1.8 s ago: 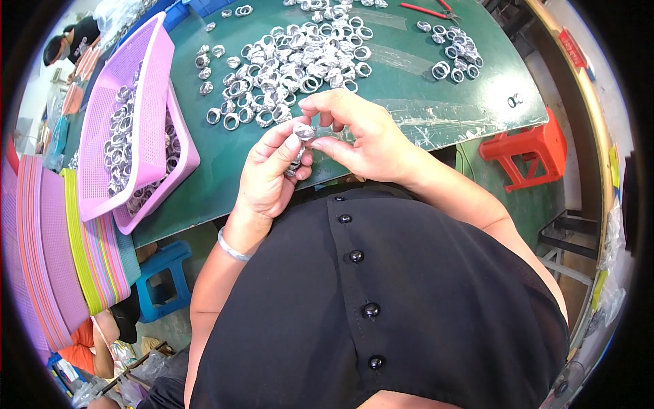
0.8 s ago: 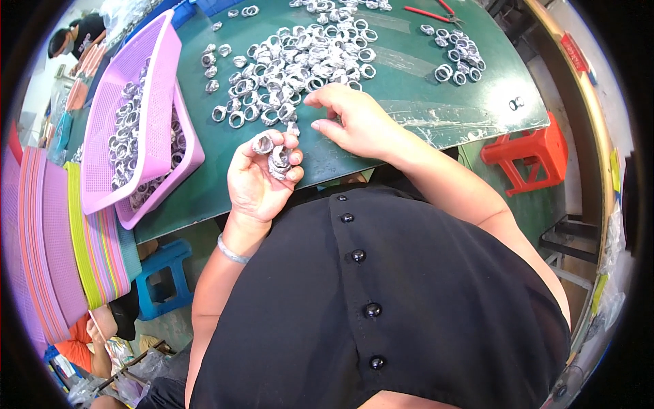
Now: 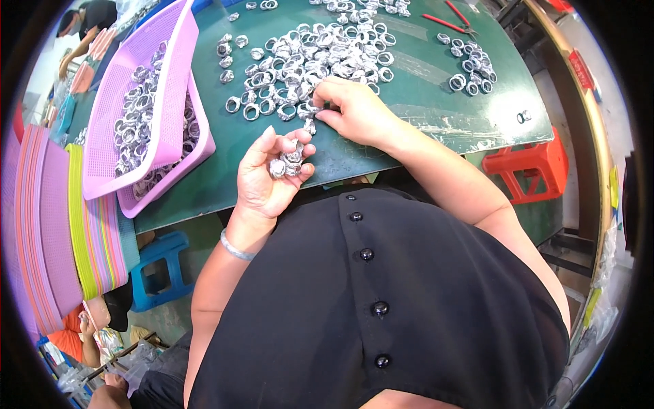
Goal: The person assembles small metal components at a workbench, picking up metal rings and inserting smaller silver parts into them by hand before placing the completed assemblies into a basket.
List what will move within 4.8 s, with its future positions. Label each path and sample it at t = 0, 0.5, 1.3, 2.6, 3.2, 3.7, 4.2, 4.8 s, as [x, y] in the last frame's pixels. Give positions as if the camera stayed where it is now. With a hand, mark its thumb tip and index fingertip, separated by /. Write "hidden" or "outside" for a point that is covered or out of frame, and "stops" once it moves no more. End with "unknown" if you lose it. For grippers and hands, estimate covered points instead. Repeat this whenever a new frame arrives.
handful of silver rings: [291, 160] [308, 161] [307, 158] [301, 149] [313, 172] [311, 176] hidden hidden
silver metal ring: [313, 105] [321, 122] [329, 123] [329, 129] [329, 134] [327, 139] [97, 68] hidden
left hand: [267, 128]/[288, 136] [307, 128]/[321, 130] [307, 126]/[319, 133] [329, 143]/[322, 123] [322, 140]/[330, 131] [319, 143]/[329, 129] [98, 85]/[94, 70] [274, 135]/[277, 118]
right hand: [320, 114]/[320, 101] [330, 135]/[319, 95] [335, 136]/[324, 122] [341, 136]/[334, 128] [344, 142]/[335, 113] [347, 147]/[335, 114] [361, 109]/[355, 94] [316, 131]/[311, 119]

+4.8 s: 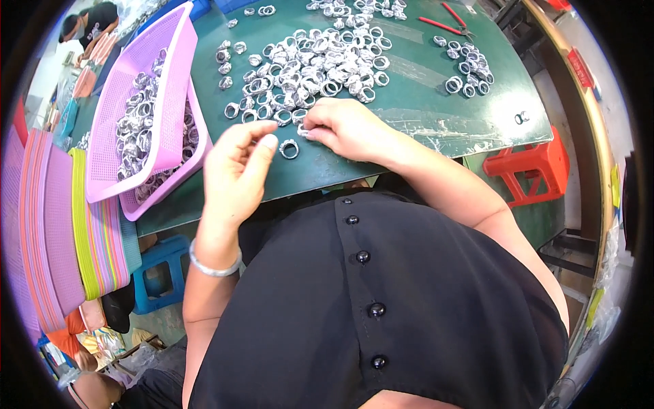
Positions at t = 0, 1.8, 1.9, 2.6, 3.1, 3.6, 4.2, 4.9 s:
left hand: [271, 141]/[274, 124] [278, 152]/[293, 148] [278, 152]/[294, 149] [284, 152]/[298, 153] stops
right hand: [313, 136]/[308, 124] [312, 144]/[293, 130] [311, 144]/[293, 130] [317, 132]/[299, 119] [321, 130]/[301, 117] [322, 133]/[303, 121] [322, 132]/[306, 124] [323, 130]/[305, 117]

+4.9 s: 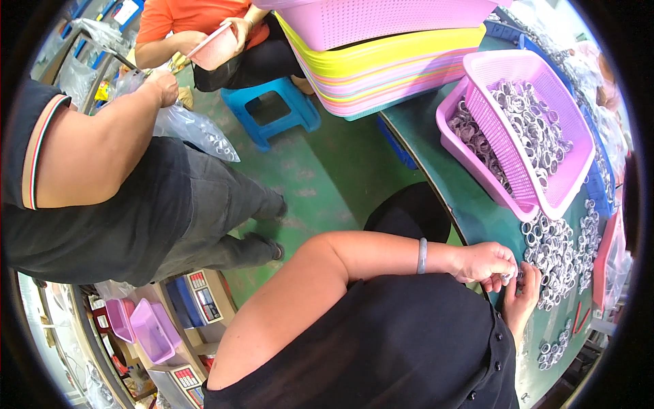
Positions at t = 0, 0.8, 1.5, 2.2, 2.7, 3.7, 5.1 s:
silver metal ring: hidden hidden [518, 274] [521, 285] [517, 287] [519, 283] [528, 291]
left hand: [511, 270]/[512, 275] [506, 271]/[511, 272] [519, 271]/[511, 276] [522, 288]/[513, 292] [518, 287]/[513, 289] [520, 281]/[514, 285] [527, 285]/[526, 286]
right hand: [515, 279]/[524, 264] [515, 278]/[521, 266] [513, 285]/[525, 272] [514, 294]/[530, 283] [507, 294]/[523, 281] [512, 290]/[524, 277] [520, 297]/[541, 286]

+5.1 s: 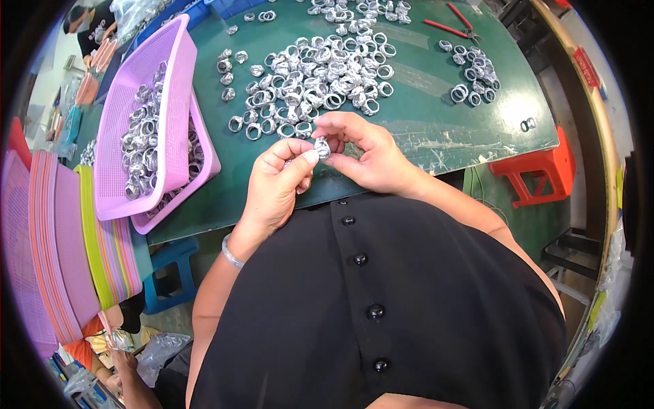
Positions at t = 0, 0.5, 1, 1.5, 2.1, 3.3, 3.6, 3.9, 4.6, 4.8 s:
silver metal ring: hidden hidden hidden [292, 168] [292, 169] [294, 174] [289, 176] [296, 176] [301, 155] [289, 156]
silver metal ring: [322, 148] [322, 149] [319, 146] [320, 150] [318, 152] [298, 145] [292, 146] [300, 145] [465, 95] [461, 91]
left hand: [310, 153]/[313, 151] [303, 147]/[309, 151] [311, 150]/[320, 146] [318, 162]/[316, 133] [319, 164]/[317, 135] [292, 149]/[309, 139] [278, 150]/[307, 139] [287, 142]/[307, 154] [286, 137]/[310, 125] [265, 145]/[299, 124]
right hand: [329, 159]/[318, 129] [330, 160]/[325, 136] [330, 157]/[325, 131] [333, 157]/[326, 148] [334, 161]/[330, 154] [340, 133]/[334, 120] [328, 143]/[319, 124] [316, 145]/[310, 132] [471, 89]/[472, 85] [465, 84]/[466, 79]

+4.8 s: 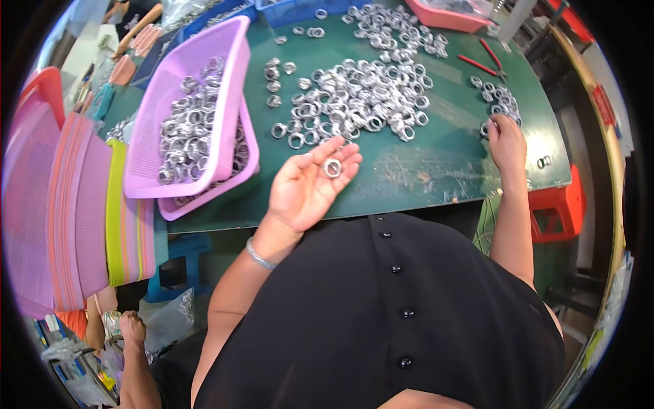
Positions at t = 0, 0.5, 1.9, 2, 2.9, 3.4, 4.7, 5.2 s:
silver metal ring: [332, 168] [328, 163] [337, 170] [337, 170] [340, 174] [339, 172] [348, 188] hidden
silver metal ring: [407, 133] [407, 133] [398, 143] [398, 144] [373, 166] [370, 167] [364, 170] [363, 173]
left hand: [312, 153]/[344, 140] [315, 153]/[345, 142] [332, 165]/[346, 143] [329, 163]/[347, 144] [364, 176]/[363, 156] [364, 175]/[359, 152] [352, 167]/[364, 155] [350, 174]/[359, 156]
right hand: [492, 121]/[494, 117] [432, 131]/[432, 122] [405, 151]/[401, 142] [405, 153]/[401, 144] [376, 179]/[375, 147] [376, 178]/[373, 169] [371, 179]/[371, 156] [387, 177]/[385, 155]

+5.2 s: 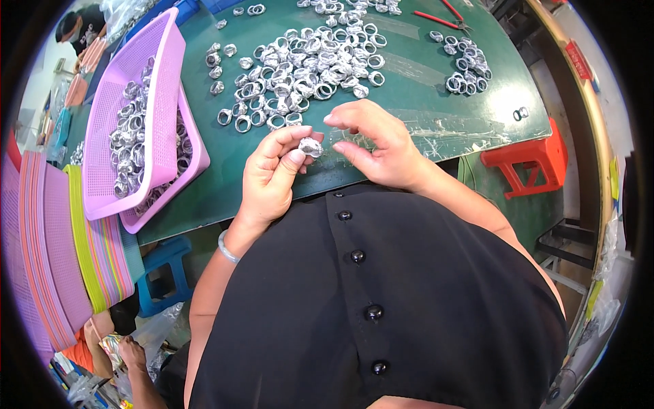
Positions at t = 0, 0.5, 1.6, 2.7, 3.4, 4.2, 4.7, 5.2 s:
silver metal ring: hidden hidden [279, 157] [278, 174] [285, 174] [293, 175] [293, 169] hidden
silver metal ring: [311, 147] [315, 144] [304, 133] [300, 149] [307, 156] [301, 150] hidden hidden
silver metal ring: [361, 109] [361, 109] [361, 109] [361, 109] [361, 109] [360, 111] [360, 112] [334, 129]
left hand: [300, 150]/[307, 129] [305, 151]/[302, 125] [302, 146]/[297, 126] [298, 161]/[296, 148] [299, 163]/[304, 147] [291, 155]/[307, 147] [281, 147]/[300, 145] [316, 141]/[322, 137]
right hand: [342, 147]/[333, 123] [368, 115]/[366, 100] [322, 128]/[313, 120] [326, 160]/[319, 151] [325, 156]/[321, 151] [342, 122]/[340, 122] [368, 121]/[367, 109] [342, 142]/[339, 124]

